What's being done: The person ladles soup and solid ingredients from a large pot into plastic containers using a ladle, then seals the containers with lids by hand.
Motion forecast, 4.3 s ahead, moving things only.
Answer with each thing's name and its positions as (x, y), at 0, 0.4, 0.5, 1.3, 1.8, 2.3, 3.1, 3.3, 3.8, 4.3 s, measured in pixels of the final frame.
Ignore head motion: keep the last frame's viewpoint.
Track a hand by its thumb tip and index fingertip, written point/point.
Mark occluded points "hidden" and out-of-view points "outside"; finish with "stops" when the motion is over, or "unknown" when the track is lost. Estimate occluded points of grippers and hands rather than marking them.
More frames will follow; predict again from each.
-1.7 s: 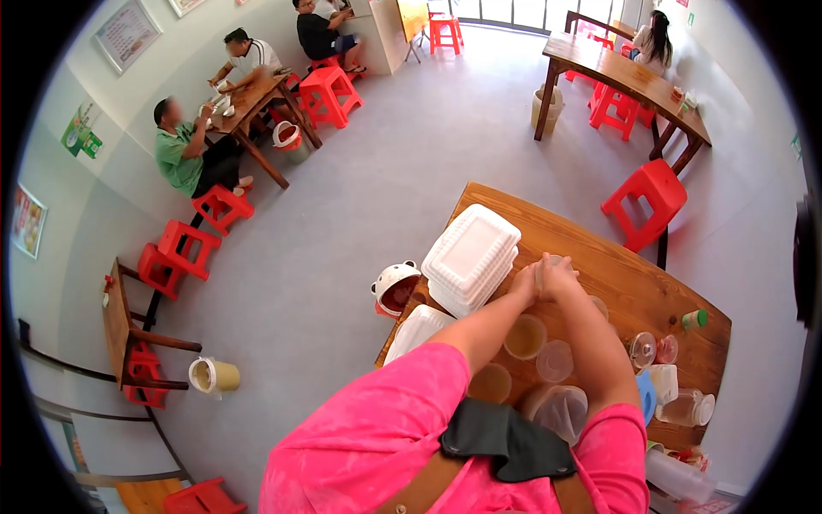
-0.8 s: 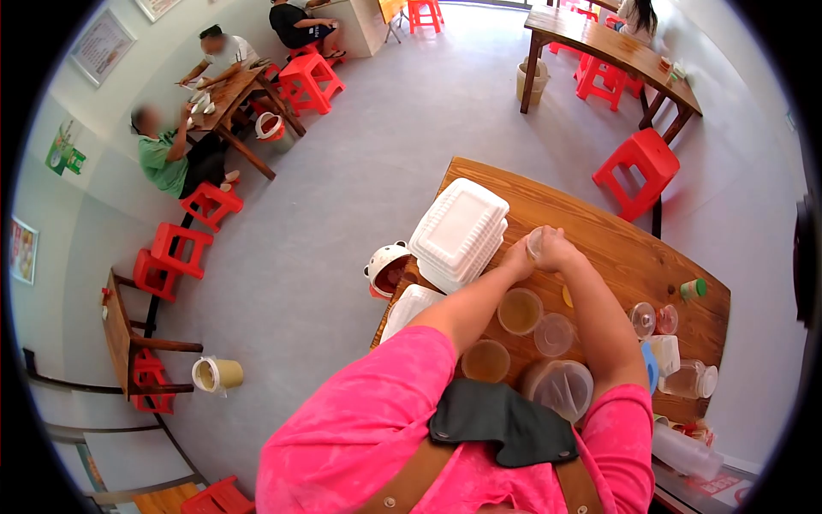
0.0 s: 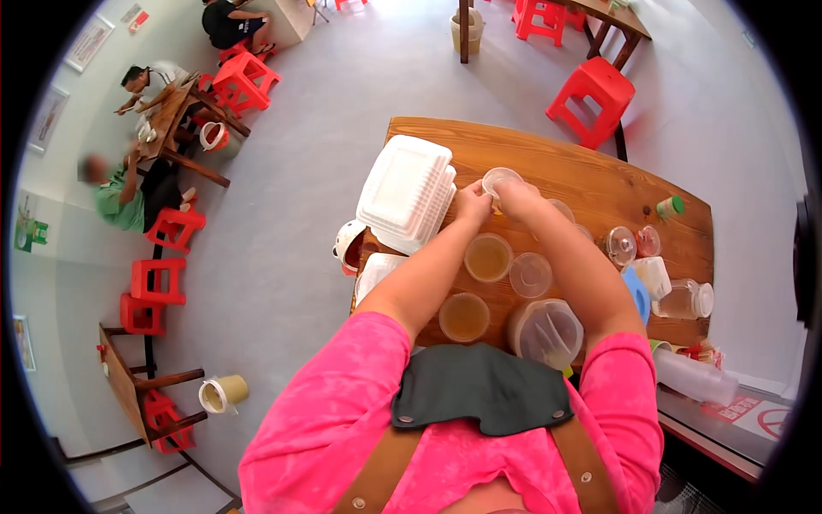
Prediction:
clear round plastic lid: (501, 182) (503, 185) (502, 185) (525, 181) (520, 195) stops
left hand: (490, 194)/(491, 181) (490, 199)/(494, 186) (491, 200)/(494, 187) (477, 210)/(481, 200) (486, 241)/(466, 204) (424, 355)/(436, 347) outside outside outside outside/(396, 513)
right hand: (503, 205)/(501, 196) (508, 204)/(504, 197) (509, 202)/(504, 195) (545, 180)/(550, 179) (570, 174)/(581, 155) (452, 501)/(448, 491) outside outside outside outside

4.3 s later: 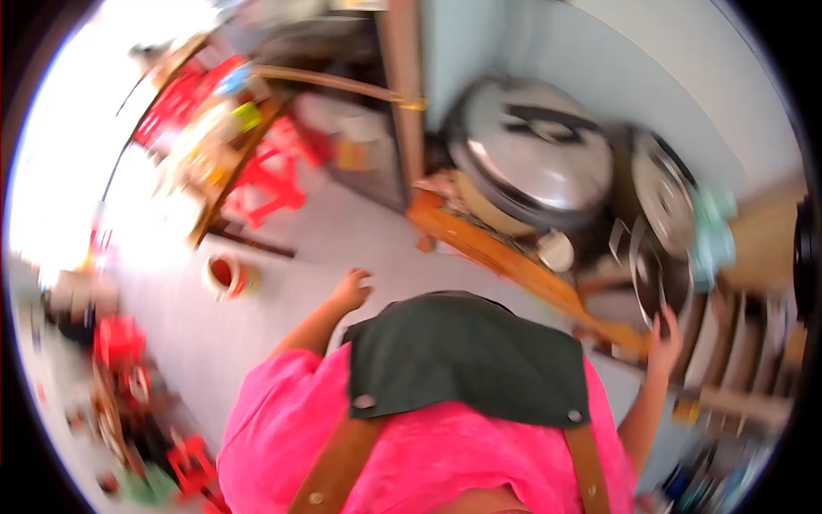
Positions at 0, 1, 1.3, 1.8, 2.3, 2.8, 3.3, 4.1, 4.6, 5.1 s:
metal ladle with brown handle: (661, 298) (541, 109) (212, 136) (182, 152) (186, 137) (174, 126) (164, 137) (163, 140) (172, 124) (181, 111)
left hand: (370, 290)/(369, 277) (287, 320)/(284, 314) (261, 271)/(258, 265) (208, 212)/(210, 214) (201, 182)/(210, 186) (202, 178)/(208, 183) (205, 177)/(208, 181) (207, 180)/(208, 181) (205, 179)/(208, 180) (201, 176)/(203, 178)
right hand: (660, 318)/(665, 307) (690, 187)/(672, 191) (234, 105)/(240, 104) (199, 155)/(193, 152) (192, 127)/(194, 125) (179, 112)/(183, 111) (173, 140)/(169, 137) (171, 142)/(167, 140) (176, 108)/(179, 109) (186, 107)/(187, 105)

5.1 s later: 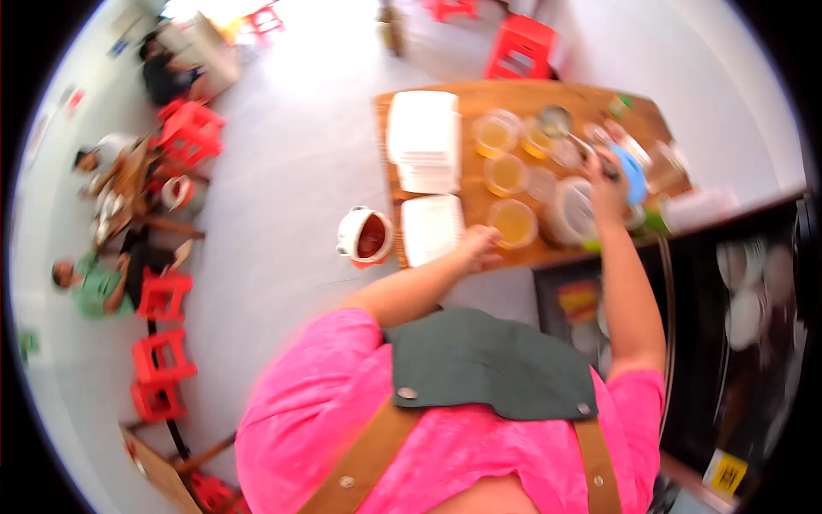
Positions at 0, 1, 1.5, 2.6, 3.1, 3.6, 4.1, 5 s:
metal ladle with brown handle: (579, 141) (650, 263) outside outside outside outside outside outside
clear plastic soup container: (511, 224) (494, 262) (530, 421) outside outside outside stops
left hand: (498, 235)/(495, 234) (479, 284)/(479, 273) (513, 437)/(517, 431) outside outside outside stops
right hand: (593, 159)/(594, 154) (701, 296)/(692, 287) outside outside outside outside outside outside

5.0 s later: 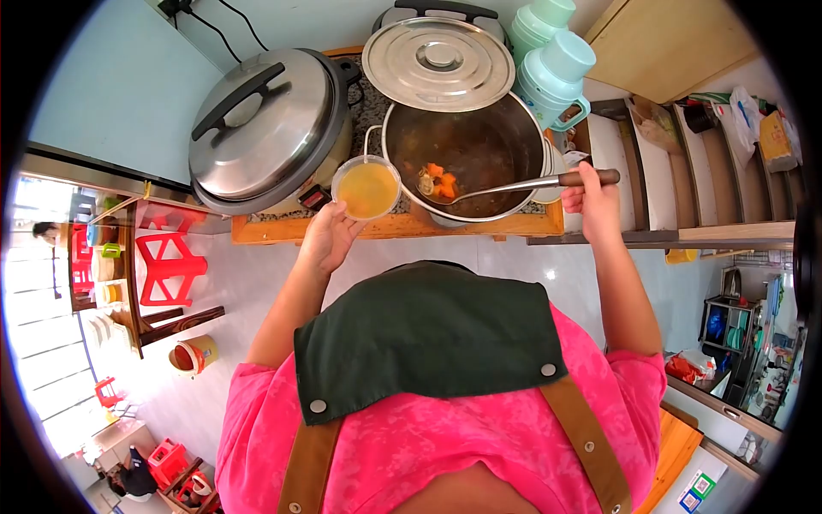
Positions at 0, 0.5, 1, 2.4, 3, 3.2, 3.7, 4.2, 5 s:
metal ladle with brown handle: (514, 186) (523, 180) (520, 194) (543, 189) (519, 210) (532, 195) (561, 177) (495, 188) (483, 160)
clear plastic soup container: (366, 188) (370, 186) (371, 187) (424, 165) (425, 163) (423, 161) (401, 166) (368, 199) (330, 211)
left hand: (341, 202)/(355, 192) (344, 200)/(359, 188) (345, 201)/(360, 188) (395, 171)/(408, 167) (399, 167)/(410, 164) (396, 168)/(408, 163) (374, 182)/(389, 171) (349, 217)/(362, 203) (309, 238)/(328, 221)
right hand: (582, 164)/(569, 177) (565, 220)/(566, 205) (559, 228)/(560, 215) (636, 288)/(643, 255) (582, 326)/(588, 306) (606, 304)/(617, 276) (618, 218)/(618, 203) (498, 199)/(493, 188) (482, 148)/(480, 149)

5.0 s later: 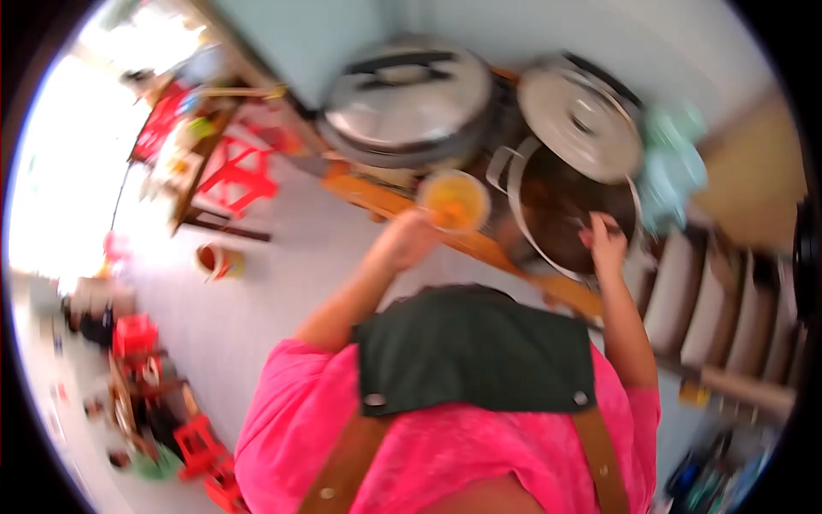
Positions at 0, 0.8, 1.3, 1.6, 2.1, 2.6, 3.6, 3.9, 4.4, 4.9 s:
metal ladle with brown handle: (591, 226) (591, 235) (601, 242) (602, 247) (588, 253) (590, 241) (593, 254) (591, 272) (610, 273) (615, 247)
clear plastic soup container: (453, 202) (471, 203) (474, 203) (478, 203) (485, 204) (483, 203) (479, 205) (478, 205) (485, 208) (485, 220)
left hand: (426, 214)/(446, 209) (446, 205)/(462, 201) (449, 206)/(465, 201) unknown
right hand: (595, 216)/(591, 216) (605, 263)/(610, 254) (621, 262)/(623, 257) (611, 282)/(619, 269) (584, 254)/(587, 247) (629, 250)/(623, 247) (618, 273)/(620, 264) (606, 315)/(615, 298) (643, 304)/(647, 291) (634, 260)/(636, 255)

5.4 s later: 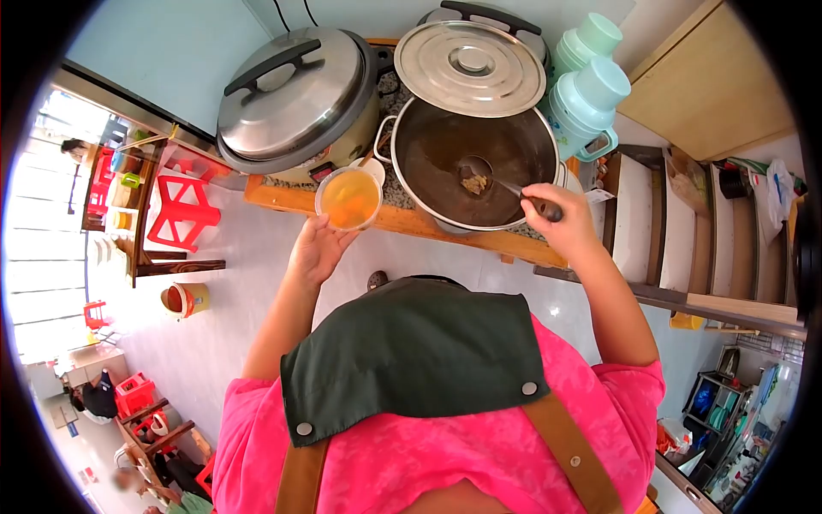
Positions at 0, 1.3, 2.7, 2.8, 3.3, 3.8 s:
metal ladle with brown handle: (512, 189) (511, 207) (276, 161) (204, 193) (98, 243) (79, 219)
clear plastic soup container: (349, 199) (354, 187) (270, 214) (238, 228) (137, 286) (116, 299)
left hand: (323, 214)/(343, 201) (328, 199)/(347, 190) (253, 235)/(271, 220) (225, 248)/(239, 234) (136, 301)/(142, 292) (115, 312)/(121, 305)
right hand: (527, 204)/(531, 193) (552, 238)/(553, 220) (319, 62)/(335, 57) (173, 122)/(201, 110) (69, 205)/(80, 200) (69, 199)/(74, 197)

